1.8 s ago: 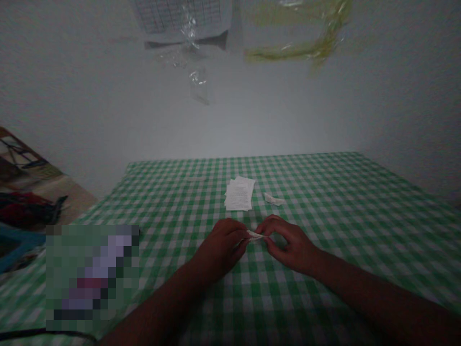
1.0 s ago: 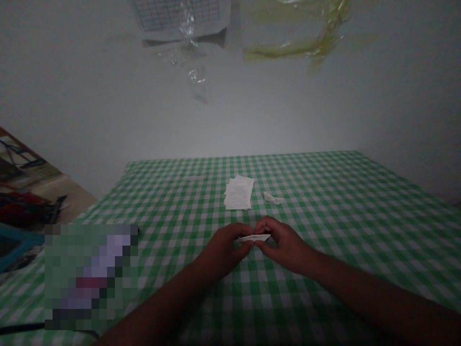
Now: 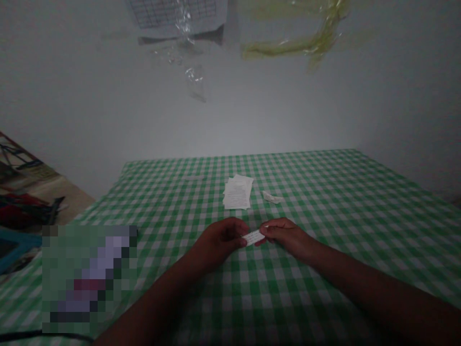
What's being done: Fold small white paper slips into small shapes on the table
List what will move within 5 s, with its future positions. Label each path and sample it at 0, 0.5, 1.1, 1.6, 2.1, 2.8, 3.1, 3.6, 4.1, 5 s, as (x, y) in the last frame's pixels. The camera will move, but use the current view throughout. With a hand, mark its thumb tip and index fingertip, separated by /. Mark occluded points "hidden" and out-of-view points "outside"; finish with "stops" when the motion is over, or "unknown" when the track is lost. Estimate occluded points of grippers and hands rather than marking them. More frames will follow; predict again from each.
folded white paper strip: (254, 236) (251, 234) (253, 243) (253, 244) (252, 246) (251, 250) (250, 249) (251, 252) (251, 249) (246, 235)
folded white paper strip: (272, 198) (272, 198) (272, 198) (272, 198) (272, 198) (272, 198) (272, 198) (272, 198) (272, 198) (257, 215)
left hand: (248, 243)/(247, 234) (240, 238)/(250, 235) (251, 256)/(255, 250) (249, 258)/(257, 243) (243, 256)/(256, 257) (252, 256)/(256, 245) (249, 244)/(244, 243) (248, 246)/(243, 246) (248, 246)/(248, 237) (240, 236)/(244, 237)
right hand: (260, 230)/(260, 242) (259, 230)/(258, 237) (257, 238)/(258, 242) (254, 254)/(256, 239) (260, 239)/(260, 241) (262, 235)/(261, 238) (256, 245)/(254, 247) (254, 250)/(253, 245) (255, 268)/(253, 245) (268, 221)/(263, 220)

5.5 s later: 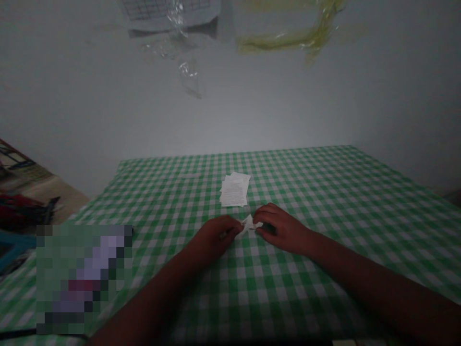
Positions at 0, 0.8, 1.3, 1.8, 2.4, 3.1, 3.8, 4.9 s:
folded white paper strip: (246, 225) (252, 228) (257, 231) (258, 231) (257, 231) (245, 216) (243, 215) (247, 225)
folded white paper strip: (256, 226) (253, 225) (250, 224) (250, 224) (250, 224) (250, 224) (249, 232) (249, 235)
left hand: (239, 229)/(242, 235) (248, 237)/(247, 238) (253, 251)/(262, 242) (252, 244)/(255, 236) (254, 248)/(257, 236) (236, 225)/(241, 215) (240, 224)/(238, 216) (244, 234)/(247, 226)
right hand: (260, 230)/(253, 228) (254, 241)/(255, 241) (254, 246)/(256, 245) (258, 240)/(254, 241) (256, 236)/(250, 242) (266, 218)/(262, 214) (259, 234)/(256, 231) (257, 233)/(261, 226)

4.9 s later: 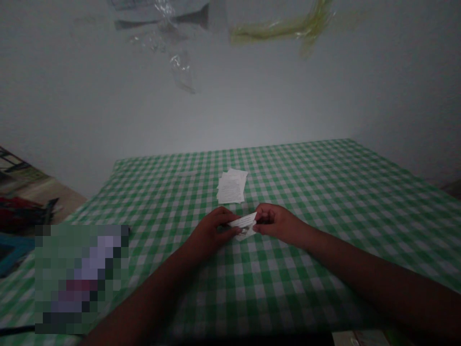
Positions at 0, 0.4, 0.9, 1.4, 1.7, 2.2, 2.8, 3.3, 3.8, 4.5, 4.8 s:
folded white paper strip: (243, 221) (243, 220) (245, 220) (247, 221) (250, 225) (246, 233) (249, 229) (245, 230) stops
left hand: (241, 231)/(244, 222) (240, 228)/(244, 221) (239, 226)/(245, 221) (240, 234)/(247, 227) (240, 236)/(250, 232) (238, 237)/(242, 238) (236, 238)/(243, 236) stops
right hand: (253, 230)/(257, 222) (253, 228)/(257, 221) (254, 226)/(258, 219) (255, 224)/(258, 221) (255, 230)/(248, 223) (253, 238)/(251, 240) (257, 233)/(253, 229) (257, 232)/(254, 235) (255, 233)/(252, 235) (254, 235)/(253, 239) (253, 234)/(253, 238)

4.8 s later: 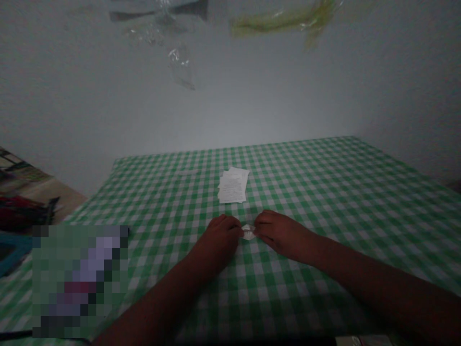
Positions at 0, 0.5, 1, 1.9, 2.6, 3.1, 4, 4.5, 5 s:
folded white paper strip: (248, 231) (247, 229) (247, 229) (272, 182) (268, 187) stops
folded white paper strip: (248, 235) (247, 233) (247, 231) (274, 186) (269, 189) stops
white printed paper slip: (231, 189) (231, 189) (231, 189) (231, 189) (237, 206) (236, 213) (241, 230) (241, 232) (239, 226)
left hand: (236, 236)/(244, 236) (237, 233)/(241, 235) (236, 232)/(240, 236) (233, 220)/(230, 206) (237, 228)/(243, 221) (237, 228)/(246, 222) (240, 230)/(239, 230) (239, 233)/(240, 234) (236, 238)/(240, 239)
right hand: (256, 235)/(255, 239) (257, 233)/(254, 235) (256, 231)/(254, 235) (274, 196)/(269, 188) (258, 222)/(246, 208) (259, 219)/(251, 212) (255, 240)/(236, 226) (256, 244)/(237, 227) (260, 239)/(242, 228)

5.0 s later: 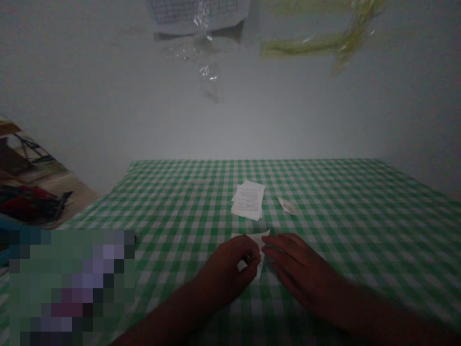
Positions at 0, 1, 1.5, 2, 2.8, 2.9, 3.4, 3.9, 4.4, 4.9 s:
white printed paper slip: (258, 250) (269, 257) (268, 258) stops
left hand: (253, 264)/(258, 266) (258, 282)/(266, 272) (258, 287)/(269, 272) (249, 269)/(261, 266) (254, 271)/(265, 254) (255, 271)/(266, 254) (253, 267)/(259, 249) (250, 266)/(258, 248) (251, 261)/(258, 250) (254, 264)/(257, 249)
right hand: (281, 270)/(261, 253) (291, 255)/(277, 250) (282, 262)/(263, 249) (279, 264)/(265, 257) (278, 267)/(269, 264) (278, 266)/(268, 263) (277, 271)/(262, 263) (274, 272)/(259, 260) stops

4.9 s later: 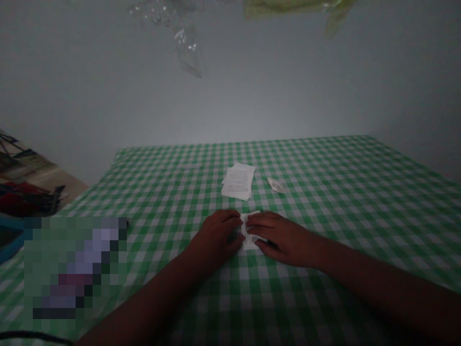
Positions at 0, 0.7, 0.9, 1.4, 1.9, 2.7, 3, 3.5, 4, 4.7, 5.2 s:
left hand: (242, 238)/(245, 225) (244, 241)/(246, 225) (244, 240)/(246, 224) (245, 242)/(246, 224) (244, 242)/(243, 218) (245, 241)/(245, 218) (244, 239)/(244, 216) (244, 240)/(245, 217) (244, 241)/(243, 216) (244, 244)/(250, 221) (246, 246)/(249, 224)
right hand: (258, 244)/(246, 236) (261, 244)/(248, 236) (261, 245)/(248, 237) (261, 244)/(249, 237) (261, 245)/(246, 235) (261, 244)/(246, 235) (261, 245)/(245, 233) (261, 244)/(246, 233) (262, 244)/(245, 233) (261, 245)/(245, 233) (265, 234)/(261, 234)

